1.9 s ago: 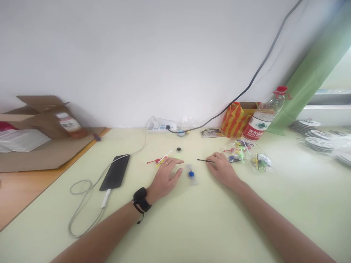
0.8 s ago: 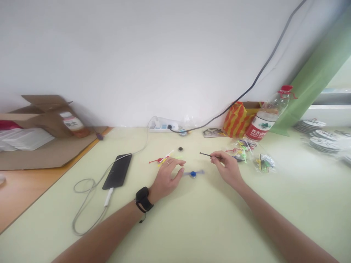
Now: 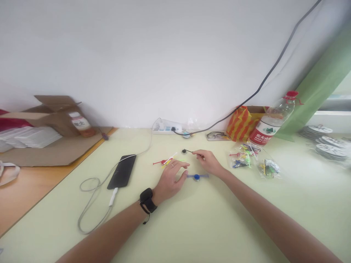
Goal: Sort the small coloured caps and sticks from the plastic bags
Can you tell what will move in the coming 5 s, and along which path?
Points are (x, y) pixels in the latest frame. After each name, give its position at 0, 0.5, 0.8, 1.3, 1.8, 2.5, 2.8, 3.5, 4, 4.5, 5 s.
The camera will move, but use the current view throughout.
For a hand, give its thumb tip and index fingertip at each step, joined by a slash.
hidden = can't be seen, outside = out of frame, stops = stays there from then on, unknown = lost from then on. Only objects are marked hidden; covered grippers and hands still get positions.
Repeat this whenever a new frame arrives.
black plastic stick: (191, 152) (196, 152) (216, 158) (222, 176) (219, 166) (214, 168) (207, 175) (202, 170) (199, 174) (194, 173) (198, 173)
black round cap: (184, 151) (190, 152) (209, 160) (214, 179) (214, 180) (214, 180) (214, 180) (210, 180) (205, 181) (199, 178) (199, 178)
blue cap with stick: (197, 177) (197, 177) (197, 177) (197, 177) (197, 177) (197, 177) (195, 178) (189, 175) (183, 168) (178, 162) (178, 162)
left hand: (186, 172)/(190, 168) (185, 172)/(190, 168) (186, 172)/(190, 169) (186, 172)/(190, 169) (186, 172)/(190, 168) (187, 171)/(190, 167) (186, 172)/(190, 168) (190, 177)/(192, 173) (186, 171)/(186, 168) (199, 196)/(204, 186) (195, 187)/(202, 176)
right hand: (199, 157)/(192, 155) (204, 155)/(197, 156) (224, 158)/(221, 161) (229, 173)/(230, 180) (228, 170)/(225, 169) (221, 166)/(220, 167) (216, 173)/(215, 171) (211, 171)/(210, 171) (207, 175)/(207, 175) (205, 177)/(205, 177) (206, 173)/(206, 175)

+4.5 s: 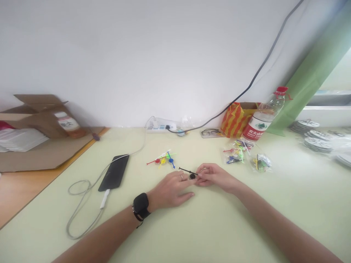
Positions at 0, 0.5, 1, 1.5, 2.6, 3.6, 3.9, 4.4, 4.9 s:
left hand: (192, 194)/(198, 183) (189, 185)/(195, 174) (188, 184)/(195, 176) (188, 184)/(195, 176) (188, 180)/(194, 173) (178, 165)/(181, 160) (175, 163)/(176, 157) (172, 163)/(172, 159) (170, 159)/(175, 154)
right hand: (198, 175)/(199, 175) (199, 170)/(199, 173) (199, 174)/(199, 175) (199, 174)/(199, 176) (199, 170)/(198, 172) (205, 164)/(210, 177) (213, 154)/(218, 169) (212, 155)/(212, 167) (205, 156)/(205, 166)

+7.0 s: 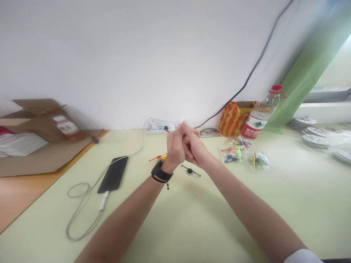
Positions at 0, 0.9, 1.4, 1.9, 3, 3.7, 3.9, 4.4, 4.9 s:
blue cap with stick: hidden (170, 159) (166, 163) (180, 166) (183, 172) (184, 176) stops
red cap with stick: (159, 157) (159, 157) (161, 163) (164, 165) (177, 165) (185, 169) stops
yellow cap with stick: (164, 157) (164, 157) (170, 162) (174, 166) (177, 170) (177, 173) stops
green cap with stick: hidden (174, 155) (176, 153) hidden (190, 168) (195, 172) stops
left hand: (181, 122)/(197, 138) (179, 135)/(174, 142) (174, 160)/(172, 154) (183, 167)/(187, 159) (182, 166)/(181, 165) (185, 179)/(188, 168) (184, 169)/(184, 163) (176, 161)/(175, 158) (173, 160)/(172, 156)
right hand: (182, 123)/(192, 152) (181, 151)/(182, 151) (192, 176)/(189, 171) (192, 178)/(192, 170) (192, 177)/(189, 168) (194, 163)/(194, 160) (192, 128)/(191, 131) (190, 124)/(189, 123) unknown

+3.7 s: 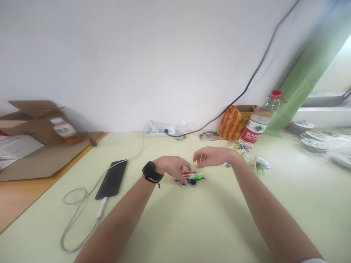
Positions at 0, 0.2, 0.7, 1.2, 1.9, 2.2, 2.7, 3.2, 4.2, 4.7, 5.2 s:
empty clear plastic bag: (184, 126) (184, 126) (185, 125) (185, 131) (184, 147) (189, 160) (187, 173) (186, 168) (187, 160) (185, 163) (189, 147)
left hand: (187, 184)/(191, 173) (187, 174)/(186, 167) (178, 165)/(177, 162) (175, 164)/(173, 160) (181, 139)/(179, 128) (190, 152)/(189, 149) (189, 153)/(189, 150) (185, 151)/(183, 151) (182, 154)/(182, 149) (180, 150)/(180, 149) (178, 150)/(178, 146)
right hand: (197, 167)/(197, 164) (194, 132)/(193, 135) (191, 127)/(191, 126) unknown

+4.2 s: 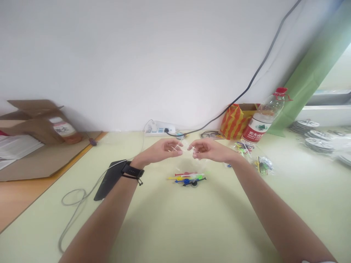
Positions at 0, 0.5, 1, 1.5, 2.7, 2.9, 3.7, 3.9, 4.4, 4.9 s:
empty clear plastic bag: (188, 161) (185, 163) (190, 146) (189, 148) (189, 146) (188, 146) (184, 156) hidden hidden hidden
left hand: (182, 154)/(183, 149) (181, 150)/(180, 149) (179, 150)/(178, 146) (178, 153)/(179, 149) (178, 145)/(183, 142) (177, 145)/(185, 142) (177, 149)/(188, 142) (185, 171)/(196, 154) (193, 183)/(200, 175) (190, 174)/(193, 168)
right hand: (194, 157)/(189, 152) (196, 153)/(198, 154) (203, 142)/(204, 140) (201, 151)/(204, 144) (200, 140)/(198, 141) (203, 149)/(194, 144) (208, 172)/(183, 161) (202, 185)/(178, 167) (191, 197)/(181, 188) (197, 186)/(179, 171)

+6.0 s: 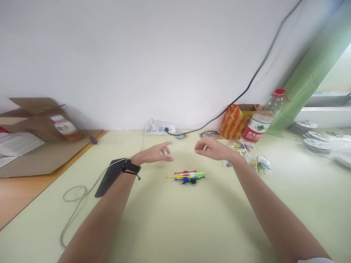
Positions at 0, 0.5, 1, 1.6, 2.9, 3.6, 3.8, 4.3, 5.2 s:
red cap with stick: (185, 172) (183, 170) (193, 155) (195, 142) (191, 146) (190, 146) (189, 148) stops
empty clear plastic bag: (184, 151) (176, 151) (178, 150) (182, 153) (183, 155) stops
left hand: (173, 159)/(174, 144) (171, 159)/(170, 139) (173, 159)/(174, 142) (178, 162)/(184, 147) (178, 158)/(186, 147) (179, 155)/(188, 148) (179, 156)/(188, 148) (178, 155)/(187, 148) (182, 157)/(192, 149)
right hand: (197, 153)/(196, 154) (183, 174)/(183, 175) (193, 154)/(192, 156) (201, 142)/(199, 144) (198, 143)/(195, 142) (198, 144)/(197, 144) (198, 146)/(197, 147) (198, 147)/(193, 143) (197, 145)/(193, 144)

